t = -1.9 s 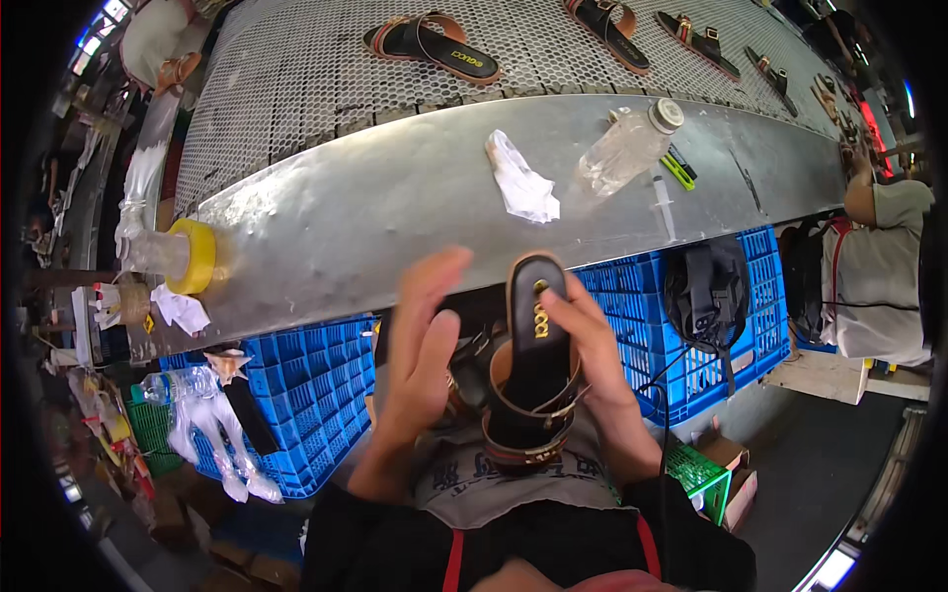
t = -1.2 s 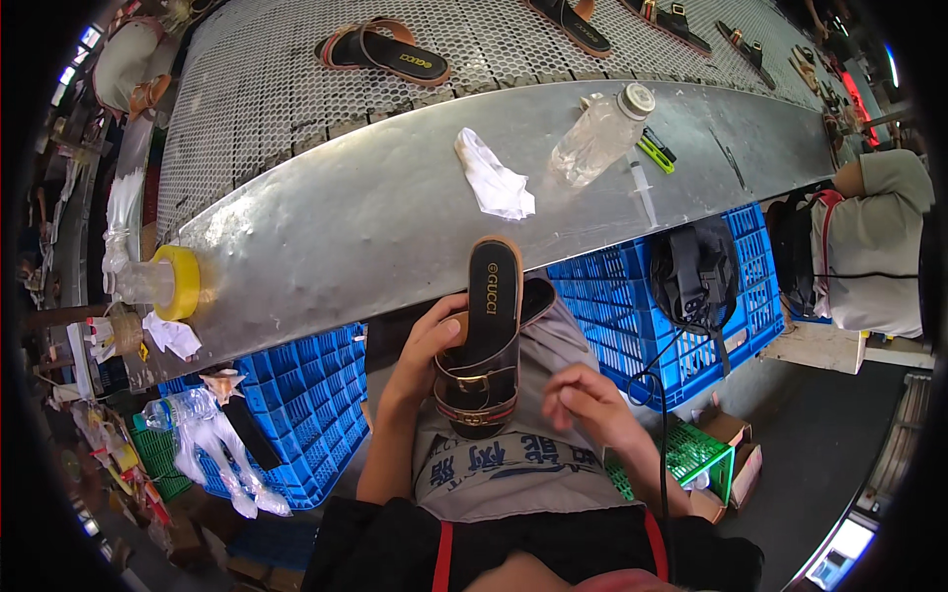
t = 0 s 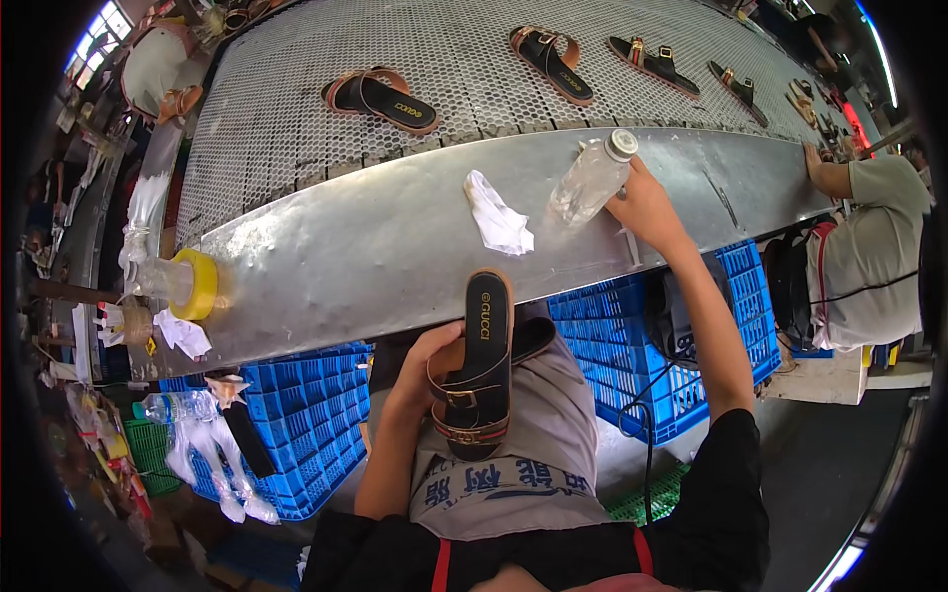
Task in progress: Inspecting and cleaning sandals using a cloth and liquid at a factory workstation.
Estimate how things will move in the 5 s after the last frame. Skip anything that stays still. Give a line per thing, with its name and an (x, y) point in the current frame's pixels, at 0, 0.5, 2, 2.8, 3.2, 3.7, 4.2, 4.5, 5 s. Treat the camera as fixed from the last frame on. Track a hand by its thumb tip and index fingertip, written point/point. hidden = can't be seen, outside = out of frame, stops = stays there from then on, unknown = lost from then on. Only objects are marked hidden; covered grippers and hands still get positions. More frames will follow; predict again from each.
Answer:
black buckled sandal with tan sole: (480, 366) (487, 364) (429, 371) (431, 473) (433, 486) (437, 491) stops
clear plastic syringe: (630, 243) (630, 243) (572, 419) (562, 446) (560, 450) (566, 474) (562, 473) (559, 471) (554, 467)
left hand: (456, 325)/(489, 329) (470, 323)/(502, 328) (422, 331)/(451, 280) (482, 449)/(493, 422) (491, 452)/(502, 431) (488, 454)/(492, 433) (484, 459)/(485, 435) stops
right hand: (612, 190)/(611, 161) (655, 207)/(652, 154) (589, 409)/(567, 382) (566, 475)/(557, 430) (574, 477)/(560, 434) (575, 494)/(564, 461) (576, 491)/(559, 461) stops

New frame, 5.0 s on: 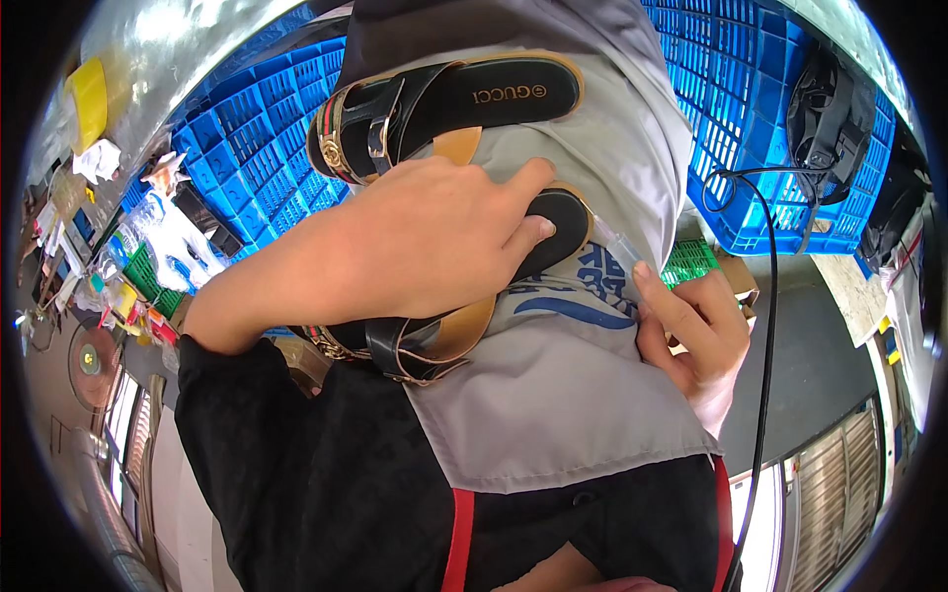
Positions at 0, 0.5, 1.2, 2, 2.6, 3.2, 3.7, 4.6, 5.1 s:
black buckled sandal with tan sole: (447, 287) (445, 287) (446, 287) (446, 288) (444, 289) (444, 288) (461, 271) (469, 272) (473, 275)
clear plastic syringe: (633, 269) (629, 269) (638, 283) (636, 286) (635, 283) (673, 269) outside hidden hidden
left hand: (529, 234)/(528, 186) (534, 232)/(533, 182) (530, 234)/(535, 184) (529, 234)/(533, 183) (525, 235)/(531, 186) (531, 222)/(538, 173) (550, 236)/(566, 186) (561, 223)/(572, 175) (561, 229)/(578, 184)
right hand: (654, 315)/(641, 270) (651, 315)/(642, 271) (651, 320)/(649, 280) (652, 323)/(646, 282) (651, 318)/(646, 279) (666, 301)/(687, 269) outside (622, 249)/(613, 198) (656, 128)/(657, 124)

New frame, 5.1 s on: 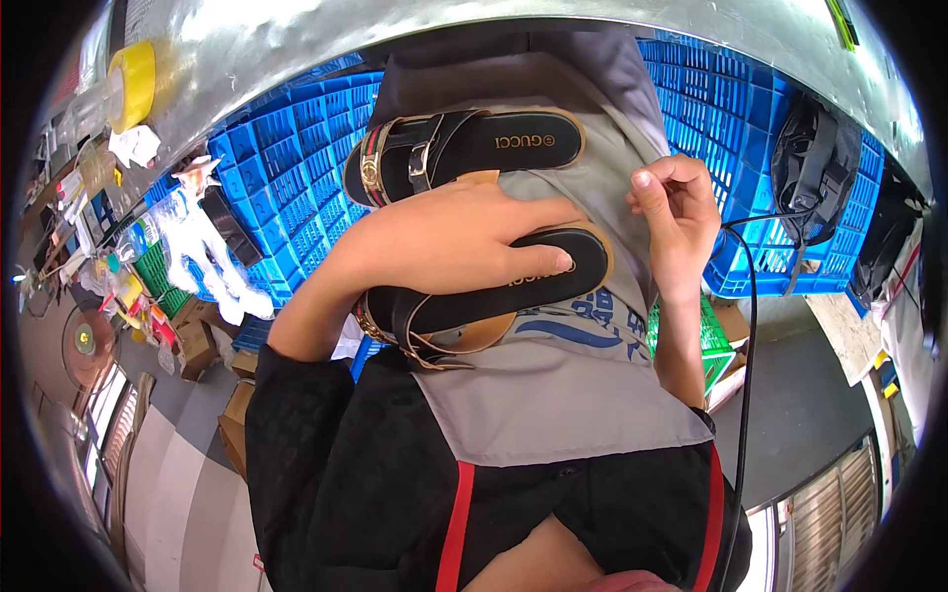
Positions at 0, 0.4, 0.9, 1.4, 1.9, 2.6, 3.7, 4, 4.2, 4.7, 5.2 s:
black buckled sandal with tan sole: (481, 299) (486, 251) (474, 221) (474, 221) (457, 235) (472, 253) hidden hidden hidden hidden hidden
black buckled sandal with tan sole: (464, 152) (464, 152) (474, 119) (480, 114) (431, 152) (433, 147) hidden hidden hidden hidden hidden
left hand: (562, 259)/(579, 223) (556, 207)/(569, 164) (448, 129)/(433, 99) (463, 119)/(455, 101) (448, 104)/(438, 114) (297, 113)/(358, 100) unknown
right hand: (648, 177)/(649, 173) (668, 169)/(633, 187) (621, 202)/(601, 210) (782, 422)/(762, 416) (497, 194)/(488, 150) (471, 190)/(481, 177) unknown

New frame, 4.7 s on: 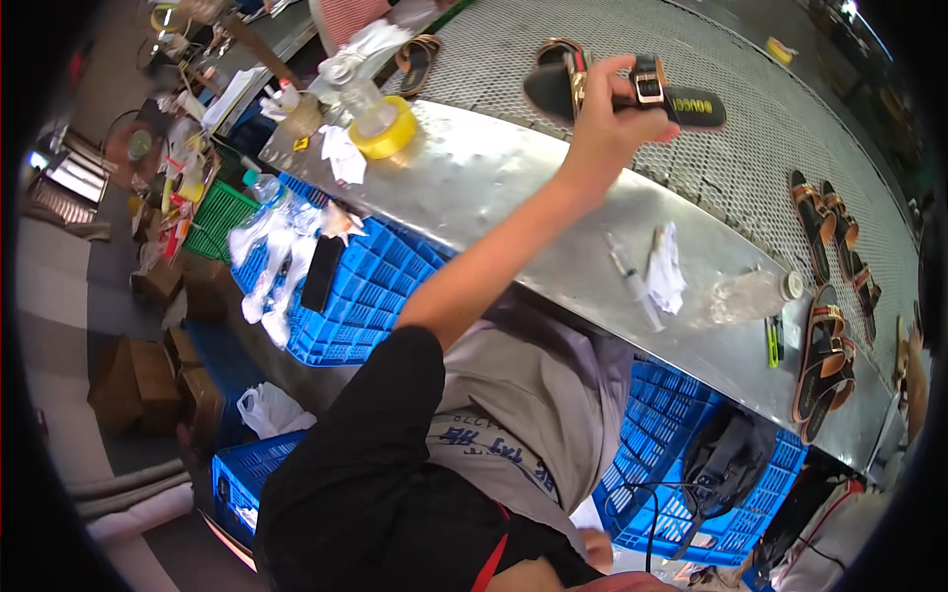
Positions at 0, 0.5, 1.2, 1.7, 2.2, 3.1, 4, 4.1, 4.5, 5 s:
black buckled sandal with striped strap: (625, 93) (612, 374) (592, 329) (585, 353) (595, 343) (569, 383) (591, 447) (592, 448) (599, 451) (583, 455)
left hand: (664, 121)/(631, 64) (526, 477)/(573, 441) (533, 138)/(537, 126) (501, 85)/(487, 72) (582, 277)/(601, 260) (604, 324)/(627, 307) (611, 375)/(625, 373) (614, 375)/(629, 372) (625, 376)/(641, 374) (629, 362)/(640, 372)
right hand: (675, 514)/(666, 501) (663, 389)/(652, 346) (603, 313)/(604, 301) (594, 328)/(599, 311) (602, 328)/(609, 305) (589, 360)/(598, 326) (623, 395)/(610, 382) (626, 393)/(614, 380) (638, 394)/(625, 382) (631, 383)/(619, 375)

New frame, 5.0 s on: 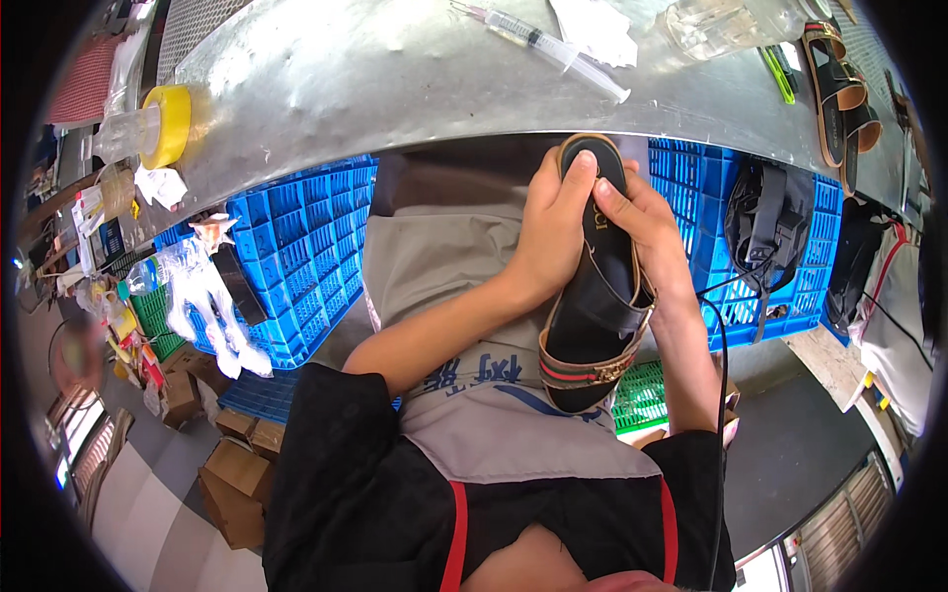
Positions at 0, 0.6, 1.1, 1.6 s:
black buckled sandal with striped strap: (595, 275) (549, 275) (535, 310) (529, 266)
left hand: (584, 150)/(607, 153) (591, 158)/(614, 162) (587, 226)/(622, 186) (572, 162)/(598, 156)
right hand: (602, 177)/(581, 170) (597, 196)/(582, 163) (569, 286)/(569, 211) (552, 233)/(562, 161)

